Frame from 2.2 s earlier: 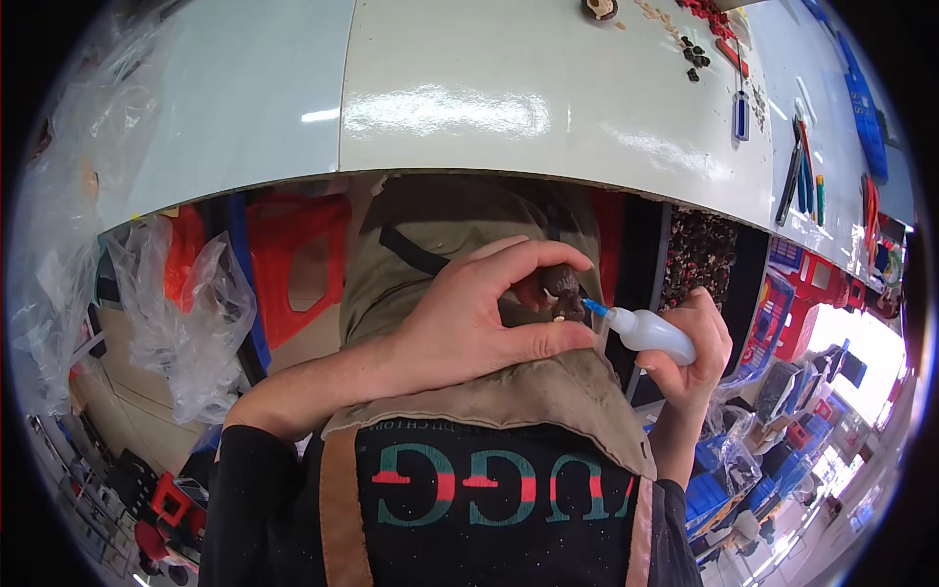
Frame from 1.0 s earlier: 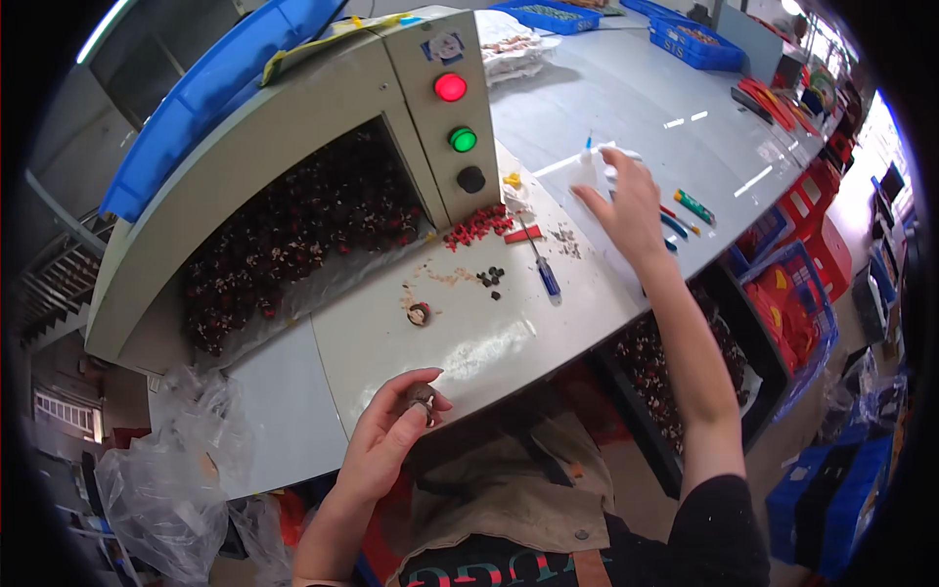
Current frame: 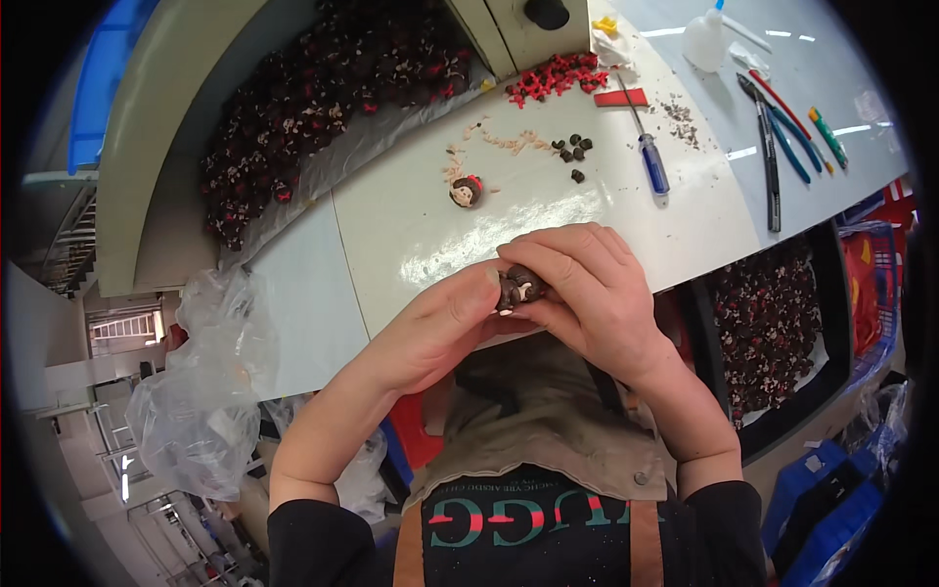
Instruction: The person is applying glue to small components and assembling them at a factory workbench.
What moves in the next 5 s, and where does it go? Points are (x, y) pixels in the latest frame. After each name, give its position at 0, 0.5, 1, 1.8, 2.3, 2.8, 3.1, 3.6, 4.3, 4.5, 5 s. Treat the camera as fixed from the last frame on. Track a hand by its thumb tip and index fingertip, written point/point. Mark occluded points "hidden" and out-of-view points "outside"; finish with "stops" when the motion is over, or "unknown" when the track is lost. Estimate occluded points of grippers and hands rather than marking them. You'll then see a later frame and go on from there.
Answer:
small brown doll figurine with red bow: (518, 288) (524, 293) (527, 291) (521, 282) (532, 278) (534, 278) (537, 275) (537, 276) (535, 281) stops
left hand: (482, 269)/(540, 268) (496, 264)/(546, 285) (505, 252)/(551, 283) (500, 254)/(536, 265) (513, 247)/(550, 266) stops
right hand: (524, 304)/(519, 249) (526, 314)/(526, 256) (529, 311)/(531, 256) (523, 302)/(532, 258) (526, 299)/(537, 254) stops

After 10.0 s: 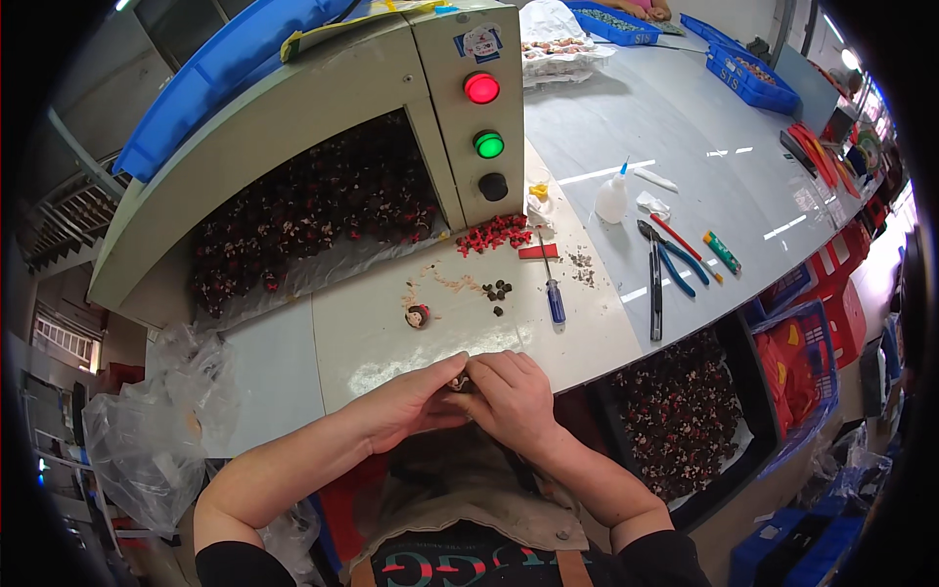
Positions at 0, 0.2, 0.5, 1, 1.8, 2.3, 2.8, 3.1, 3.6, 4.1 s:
small brown doll figurine with red bow: (461, 382) (460, 382) (460, 381) (461, 382) (460, 382) (463, 379) (460, 380) (459, 380) (461, 380) (453, 462)
right hand: (455, 398)/(470, 369) (456, 398)/(469, 368) (456, 398)/(469, 368) (455, 396)/(469, 368) (455, 397)/(469, 369) (455, 395)/(472, 370) (455, 395)/(470, 368) (455, 398)/(470, 367) (454, 395)/(468, 369) (449, 481)/(450, 442)

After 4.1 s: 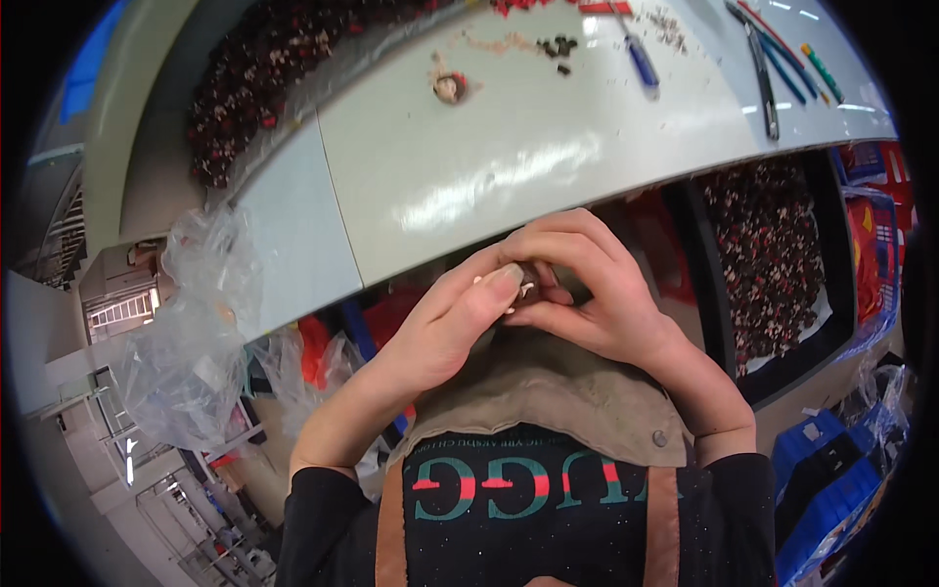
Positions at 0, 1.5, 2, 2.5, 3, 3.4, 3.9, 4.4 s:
small brown doll figurine with red bow: (522, 283) (515, 326) (515, 323) (517, 323) (518, 323) (512, 322) stops
left hand: (509, 266)/(546, 279) (492, 310)/(544, 308) (491, 302)/(538, 313) (497, 305)/(543, 316) (499, 307)/(542, 313) (529, 351)/(525, 289) (538, 351)/(513, 292) (536, 338)/(508, 294)
right hand: (518, 313)/(516, 252) (516, 342)/(520, 305) (539, 335)/(524, 303) (540, 331)/(526, 304) (539, 332)/(526, 304) (536, 356)/(526, 299) (536, 350)/(527, 293) (534, 337)/(516, 300)

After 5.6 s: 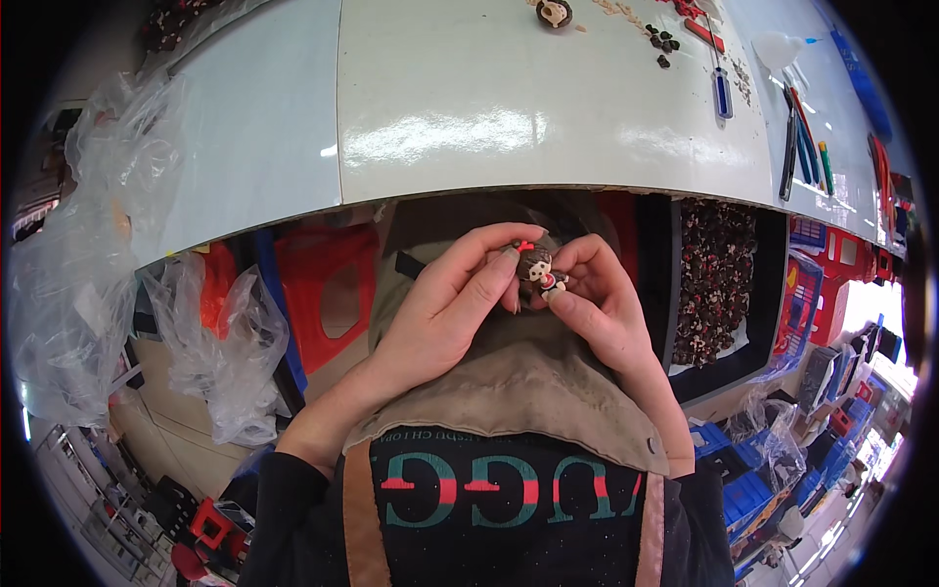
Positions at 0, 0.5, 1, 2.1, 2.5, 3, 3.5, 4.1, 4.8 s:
small brown doll figurine with red bow: (540, 270) (534, 267) (537, 272) (545, 259) (711, 265) hidden hidden hidden hidden
left hand: (508, 261)/(536, 238) (509, 268)/(531, 234) (513, 277)/(534, 236) (512, 287)/(534, 229) (552, 310)/(619, 250) unknown
right hand: (552, 299)/(557, 266) (552, 291)/(548, 267) (551, 295)/(551, 266) (557, 285)/(576, 268) (705, 270)/(721, 264) (698, 219)/(712, 213) (617, 125)/(630, 104) (597, 119)/(616, 102) (612, 164)/(638, 123)

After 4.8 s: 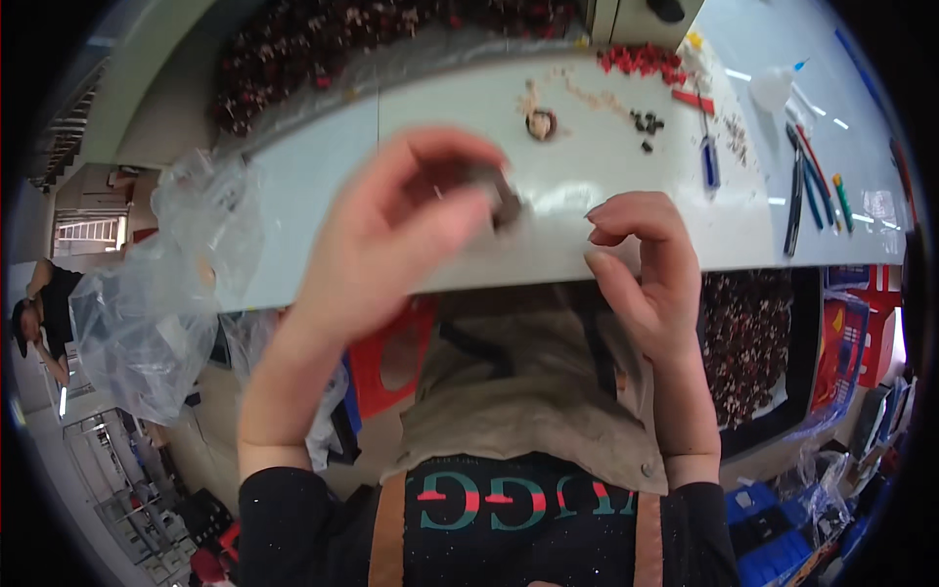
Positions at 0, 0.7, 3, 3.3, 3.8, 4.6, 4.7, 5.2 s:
small brown doll figurine with red bow: (491, 198) (543, 347) stops
left hand: (469, 205)/(481, 154) (528, 341)/(541, 314) (539, 339)/(554, 334) (537, 333)/(555, 335) (538, 343)/(563, 332) (526, 335)/(557, 323) (529, 348)/(556, 321) (528, 363)/(552, 322)
right hand: (583, 262)/(601, 225) (541, 381)/(566, 341) (552, 374)/(569, 338) (551, 375)/(564, 340) (553, 369)/(562, 344) (563, 362)/(569, 350) (566, 359)/(569, 349) (555, 367)/(571, 347)

